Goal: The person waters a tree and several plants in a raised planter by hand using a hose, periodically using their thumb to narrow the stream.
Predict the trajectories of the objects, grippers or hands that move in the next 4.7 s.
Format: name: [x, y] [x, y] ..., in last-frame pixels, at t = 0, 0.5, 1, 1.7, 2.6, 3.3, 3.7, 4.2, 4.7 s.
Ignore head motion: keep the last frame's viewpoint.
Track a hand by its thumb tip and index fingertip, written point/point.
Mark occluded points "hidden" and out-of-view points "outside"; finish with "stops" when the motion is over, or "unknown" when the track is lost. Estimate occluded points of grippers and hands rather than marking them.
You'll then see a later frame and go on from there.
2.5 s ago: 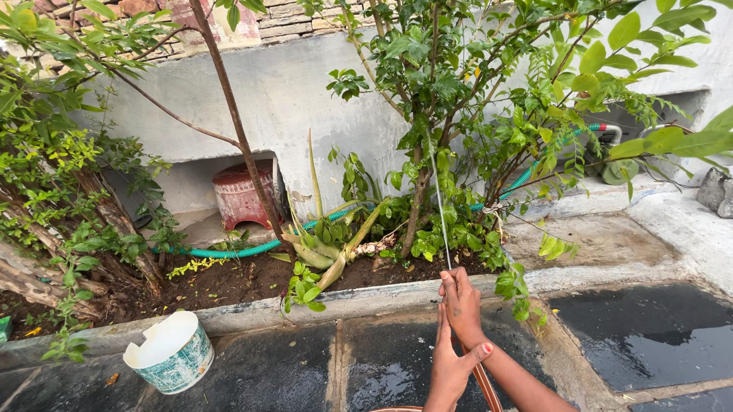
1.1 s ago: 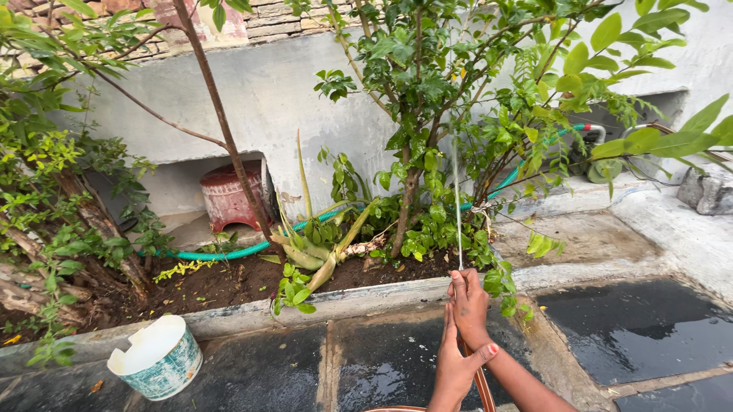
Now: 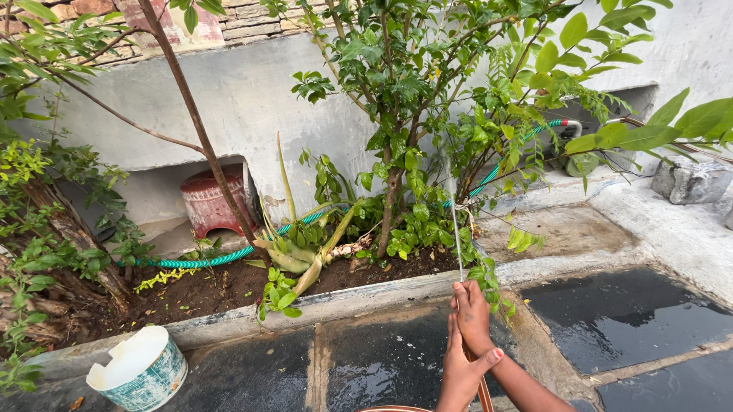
orange garden hose with white stripe: [483, 391] [480, 400] [479, 404] [480, 403] [474, 300] [586, 319] [581, 296] [582, 283] [595, 272]
left hand: [501, 350]/[452, 316] [502, 357]/[452, 326] [504, 360]/[453, 330] [511, 354]/[456, 313] [484, 307]/[461, 279] [591, 293]/[591, 271] [594, 323]/[576, 259] [597, 327]/[574, 265] [616, 343]/[587, 273]
right hand: [456, 284]/[457, 295] [459, 297]/[459, 307] [461, 302]/[460, 311] [470, 283]/[468, 293] [489, 238]/[482, 247] [581, 176]/[576, 186] [590, 158]/[582, 170] [606, 154]/[597, 166] [643, 137]/[632, 150]

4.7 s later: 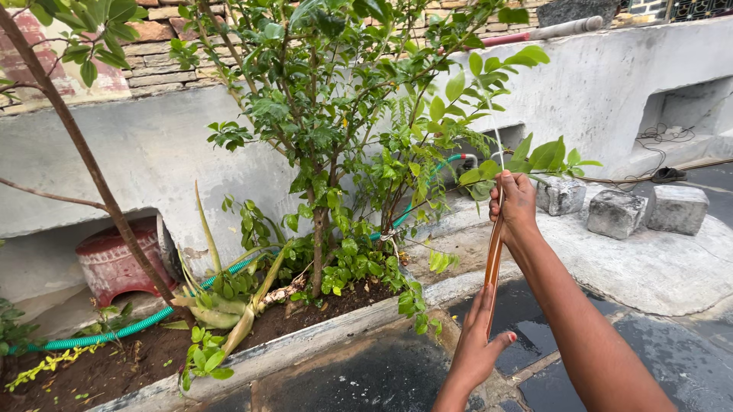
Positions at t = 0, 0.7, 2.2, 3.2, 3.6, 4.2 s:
orange garden hose with white stripe: [491, 280] [503, 283] [487, 300] [500, 291] stops
left hand: [515, 337]/[486, 282] [527, 343]/[496, 287] [514, 351]/[480, 301] [526, 349]/[488, 298] [528, 351]/[488, 300] [523, 353]/[486, 304]
right hand: [506, 169]/[502, 179] [514, 169]/[510, 180] [483, 189]/[482, 199] [516, 175]/[511, 184] [509, 181]/[504, 190] [517, 177]/[511, 187]

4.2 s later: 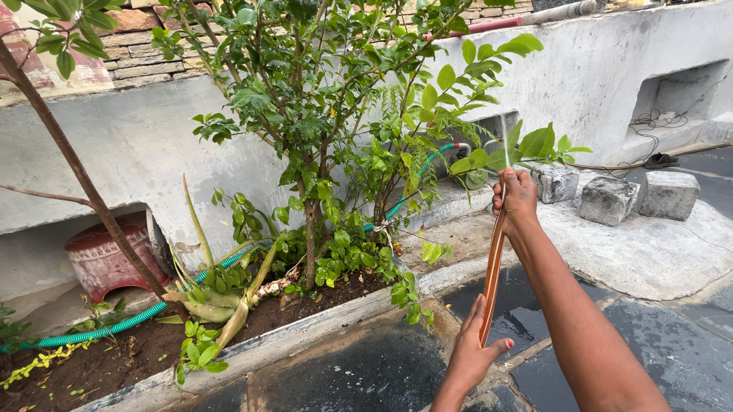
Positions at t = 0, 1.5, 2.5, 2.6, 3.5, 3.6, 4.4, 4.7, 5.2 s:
orange garden hose with white stripe: [493, 280] [482, 299] [480, 302] [478, 303] [465, 290] [462, 285] [435, 288] [449, 284] [461, 274]
left hand: [515, 342]/[479, 295] [506, 342]/[473, 299] [502, 342]/[470, 300] [503, 342]/[471, 302] [493, 344]/[463, 303] [495, 339]/[460, 296] [447, 331]/[442, 323] [458, 333]/[451, 322] [463, 328]/[451, 308]
right hand: [509, 167]/[503, 176] [463, 201]/[462, 211] [455, 208]/[454, 217] [452, 208]/[451, 217] [449, 194]/[449, 205] [452, 186]/[451, 196] [429, 177]/[426, 189] [448, 172]/[445, 183] [469, 159]/[464, 169]

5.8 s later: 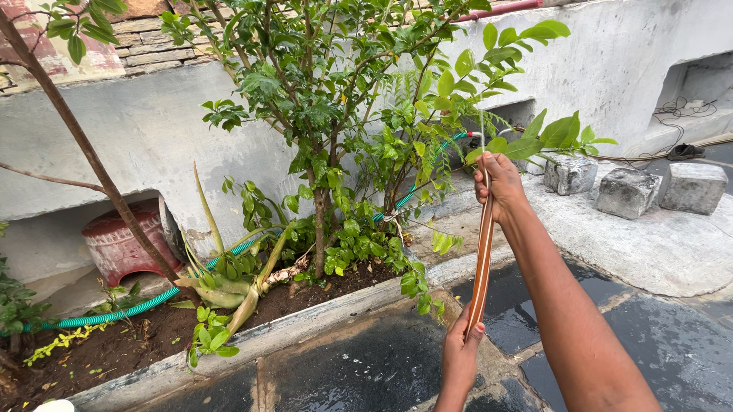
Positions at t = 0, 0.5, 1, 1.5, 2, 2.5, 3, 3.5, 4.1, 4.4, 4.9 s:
orange garden hose with white stripe: [482, 269] [483, 273] [474, 278] [466, 280] [462, 280] [465, 276] [468, 280] [485, 300] [472, 301] [443, 303] [427, 321]
left hand: [485, 322]/[471, 302] [488, 326]/[475, 310] [479, 328]/[468, 311] [477, 336]/[464, 318] [471, 330]/[458, 315] [469, 325]/[456, 311] [474, 330]/[461, 311] [482, 338]/[472, 316] [440, 238]/[418, 223] [418, 227]/[386, 209] [398, 219]/[369, 209]
right hand: [488, 151]/[482, 161] [476, 160]/[474, 171] [462, 170]/[462, 174] [444, 171]/[446, 178] [450, 168]/[452, 176] [462, 165]/[464, 172] [458, 171]/[458, 180] [457, 198]/[459, 205] [432, 199]/[434, 203] [404, 193]/[405, 198] [374, 217]/[380, 219]

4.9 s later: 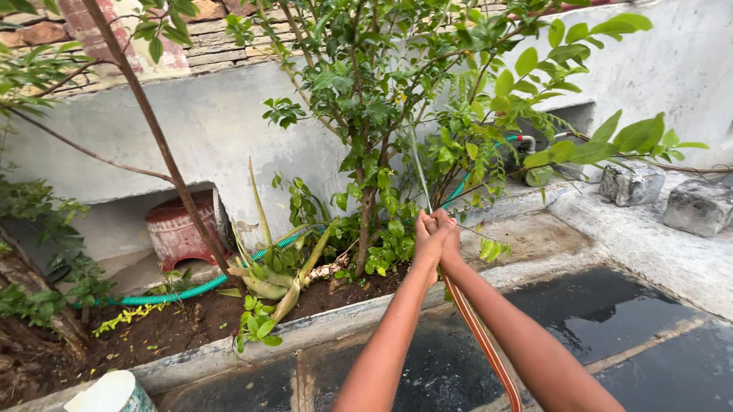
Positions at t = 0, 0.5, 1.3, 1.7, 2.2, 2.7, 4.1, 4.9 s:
orange garden hose with white stripe: [478, 332] [490, 341] [493, 345] [494, 346] [493, 345] [489, 343] [515, 356] [513, 355]
left hand: [452, 222]/[420, 211] [459, 242]/[433, 235] [463, 243]/[435, 233] [462, 244]/[437, 235] [463, 242]/[437, 231] [455, 240]/[428, 228] [496, 246]/[470, 228] [489, 252]/[463, 240]
right hand: [425, 219]/[430, 221] [444, 234]/[439, 241] [445, 234]/[444, 243] [442, 240]/[442, 248] [438, 239]/[444, 244] [430, 237]/[435, 243] [472, 241]/[472, 245] [464, 250]/[466, 254]

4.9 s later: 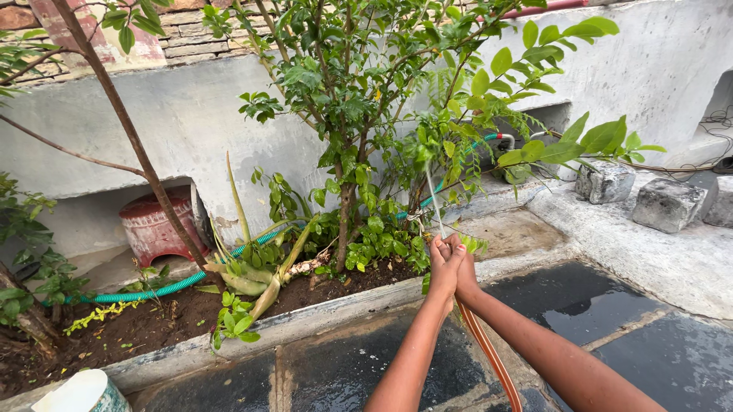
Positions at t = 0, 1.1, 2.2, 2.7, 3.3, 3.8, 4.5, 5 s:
orange garden hose with white stripe: [486, 346] [484, 345] [484, 350] [482, 348] [481, 348] [480, 349] [469, 348] [464, 348]
left hand: [462, 247]/[438, 235] [451, 248]/[426, 240] [445, 254]/[420, 250] [445, 252]/[420, 245] [445, 250]/[419, 242] [441, 251]/[414, 240] [429, 252]/[404, 239] [418, 252]/[393, 239]
right hand: [440, 245]/[442, 249] [428, 248]/[432, 254] [427, 260]/[429, 264] [423, 253]/[429, 259] [425, 251]/[427, 256] [418, 250]/[421, 256] [406, 251]/[410, 254] [395, 249]/[401, 253]

